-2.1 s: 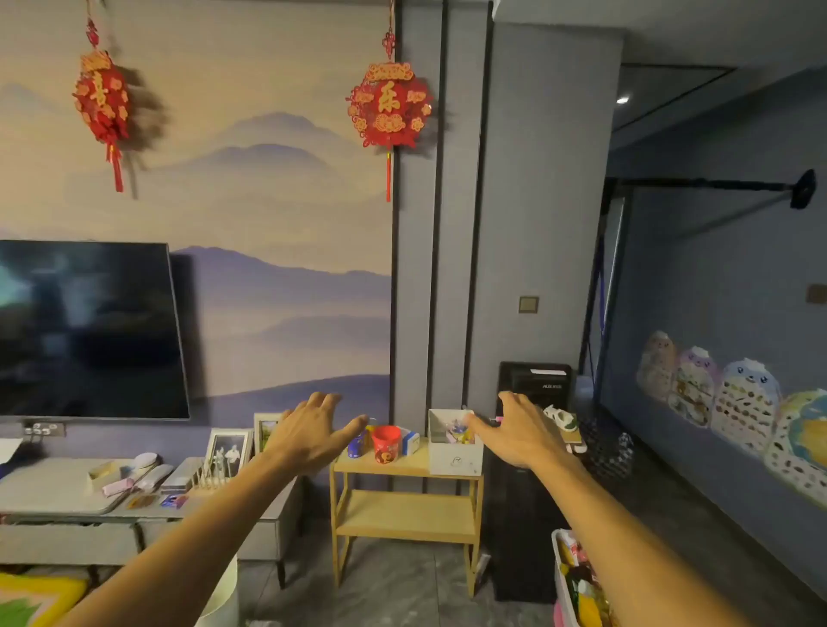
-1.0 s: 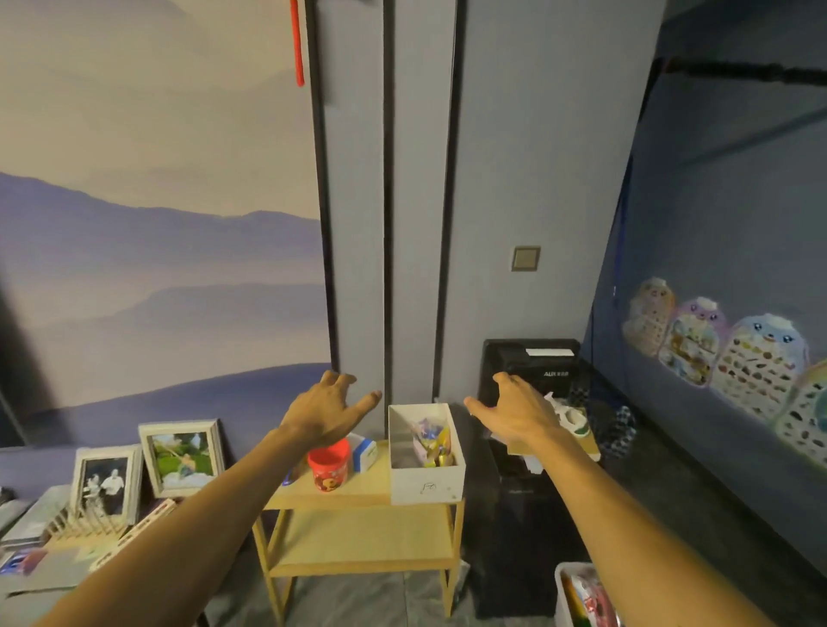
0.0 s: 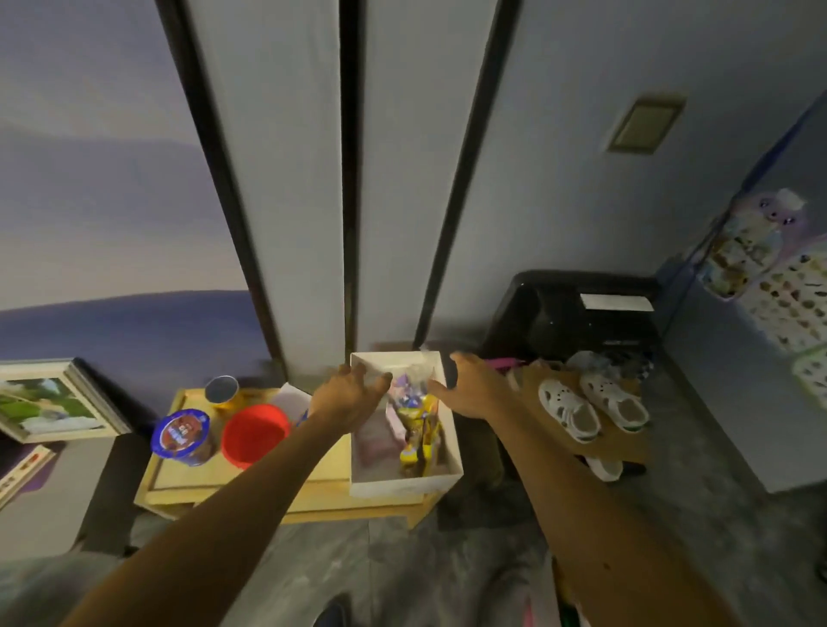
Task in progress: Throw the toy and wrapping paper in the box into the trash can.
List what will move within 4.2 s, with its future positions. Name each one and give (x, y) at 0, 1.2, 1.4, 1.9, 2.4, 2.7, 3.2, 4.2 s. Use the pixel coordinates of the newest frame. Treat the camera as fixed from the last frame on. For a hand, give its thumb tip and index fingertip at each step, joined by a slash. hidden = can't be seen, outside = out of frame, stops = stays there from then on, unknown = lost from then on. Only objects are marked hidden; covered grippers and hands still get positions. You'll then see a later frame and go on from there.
colorful toy in clear plastic wrap: (407, 394) (397, 395) (400, 382) (400, 305) (310, 263) (126, 322) outside outside
translucent pink wrapper: (375, 424) (387, 411) (384, 399) (356, 334) (241, 318) (19, 427) outside outside
left hand: (389, 374)/(365, 370) (389, 405)/(387, 411) (385, 397)/(382, 392) (357, 353)/(345, 329) (250, 335)/(218, 304) (71, 420)/(10, 385) outside outside
right hand: (425, 381)/(450, 359) (399, 414)/(394, 381) (399, 398)/(395, 367) (389, 330)/(395, 287) (297, 297)/(294, 239) (138, 359)/(117, 280) outside outside

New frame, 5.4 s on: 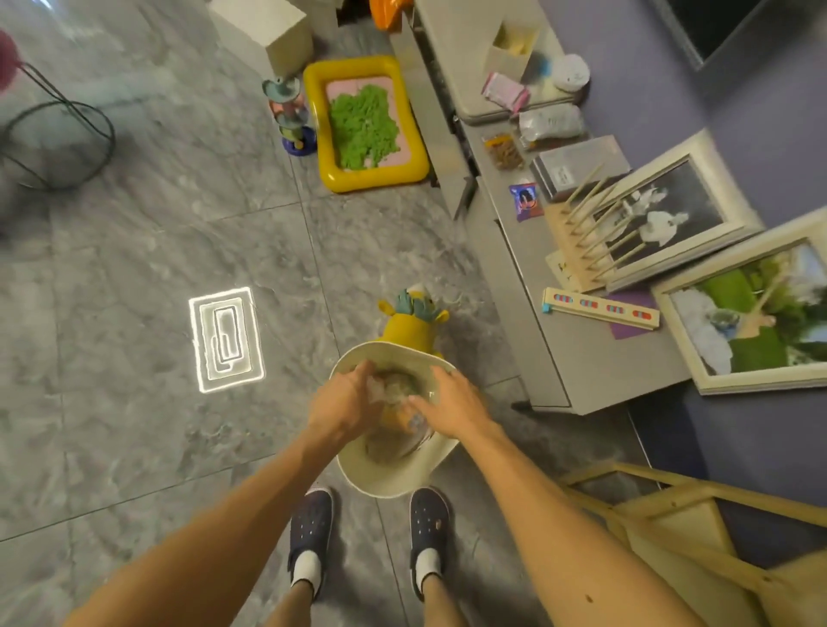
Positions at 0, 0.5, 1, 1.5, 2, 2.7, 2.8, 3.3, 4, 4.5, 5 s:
translucent pink wrapper: (375, 389) (366, 410) stops
left hand: (388, 399)/(375, 367) outside unknown
right hand: (405, 395)/(431, 370) (535, 77)/(629, 35) unknown

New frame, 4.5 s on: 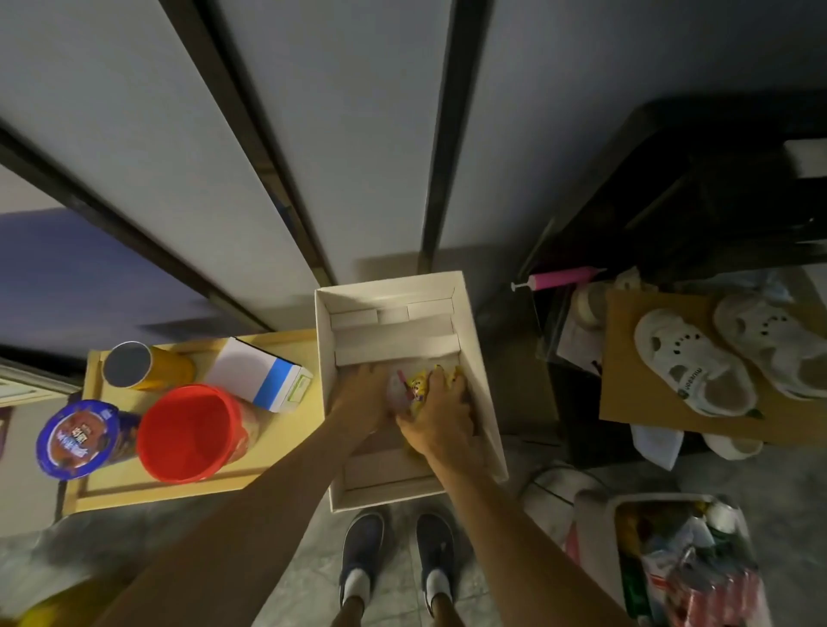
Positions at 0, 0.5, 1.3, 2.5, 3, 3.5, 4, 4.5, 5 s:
translucent pink wrapper: (395, 392) (395, 383) (114, 334) hidden hidden outside outside outside hidden
yellow snack wrappers: (430, 389) (425, 388) (419, 200) hidden outside outside outside outside hidden
left hand: (379, 406)/(382, 376) (395, 381)/(381, 371) (174, 301)/(70, 171) unknown
right hand: (395, 411)/(441, 366) (406, 385)/(434, 344) (370, 196)/(404, 78) unknown

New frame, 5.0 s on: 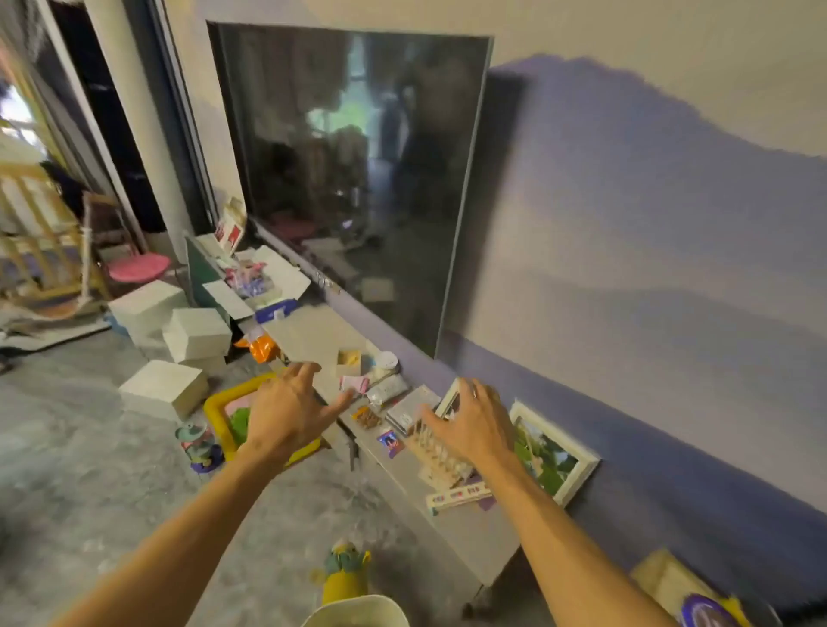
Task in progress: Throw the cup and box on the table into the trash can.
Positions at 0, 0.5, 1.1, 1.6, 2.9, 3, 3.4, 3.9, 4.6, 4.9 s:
yellow cup with dark top: (750, 616) (750, 616) (750, 616) (750, 616) (750, 616) (751, 615) (749, 612) (771, 620) outside outside
left hand: (360, 385)/(322, 363) (549, 384)/(502, 341) outside outside outside/(745, 585) outside/(748, 585) outside/(748, 588) outside/(769, 595) outside outside
right hand: (419, 401)/(460, 377) (610, 428)/(693, 423) outside outside outside outside outside outside outside outside

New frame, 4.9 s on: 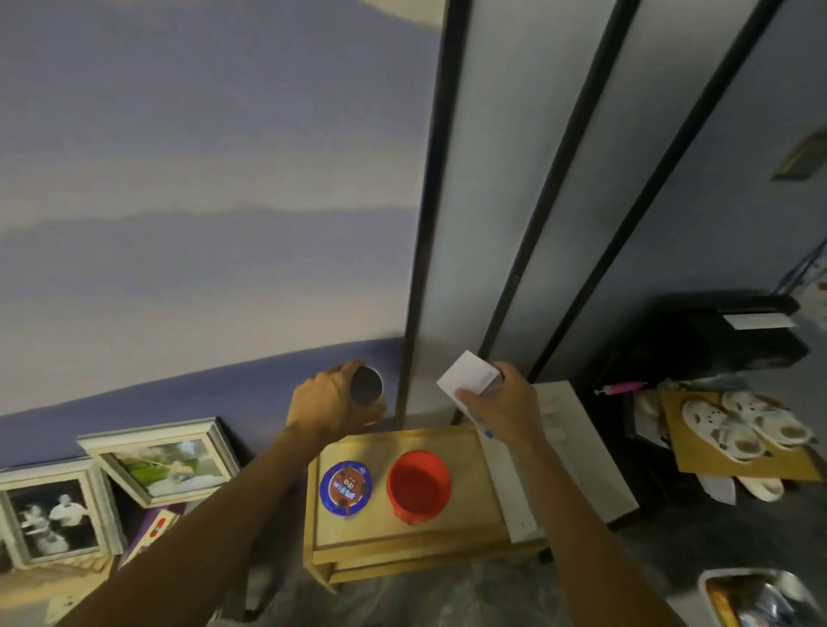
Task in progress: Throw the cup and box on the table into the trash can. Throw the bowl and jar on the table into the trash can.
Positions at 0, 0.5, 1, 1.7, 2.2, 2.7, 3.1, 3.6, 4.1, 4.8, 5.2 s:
yellow cup with dark top: (366, 387) (292, 536) outside outside outside outside stops
small white and blue box: (470, 384) (432, 458) outside outside outside outside stops
left hand: (391, 399)/(364, 358) (343, 564)/(272, 499) outside outside outside outside outside unknown
right hand: (460, 394)/(485, 370) (424, 491)/(450, 436) outside outside outside outside outside unknown

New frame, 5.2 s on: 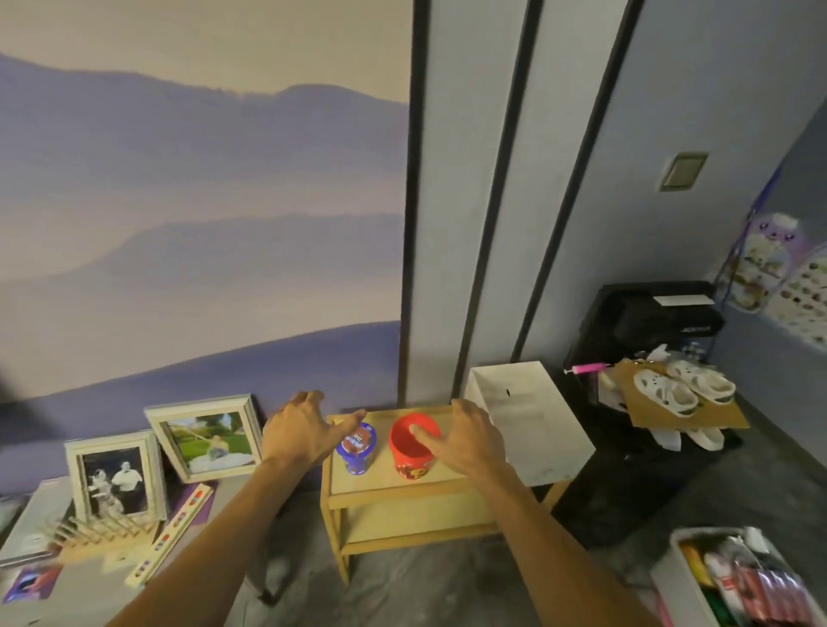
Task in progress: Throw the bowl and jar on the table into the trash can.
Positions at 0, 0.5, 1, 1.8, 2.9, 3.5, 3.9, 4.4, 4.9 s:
blue snack jar: (357, 446) (357, 446) (360, 440) (332, 326) outside outside outside outside outside
red plastic bowl: (413, 445) (413, 445) (408, 444) (404, 318) (105, 451) outside outside outside outside
left hand: (368, 409)/(321, 392) (378, 410)/(343, 406) (381, 451)/(349, 419) (354, 344)/(323, 311) (31, 512)/outside outside outside outside outside
right hand: (407, 425)/(450, 403) (388, 426)/(427, 399) (387, 458)/(418, 409) (377, 332)/(416, 292) (76, 499)/(96, 391) outside outside outside outside

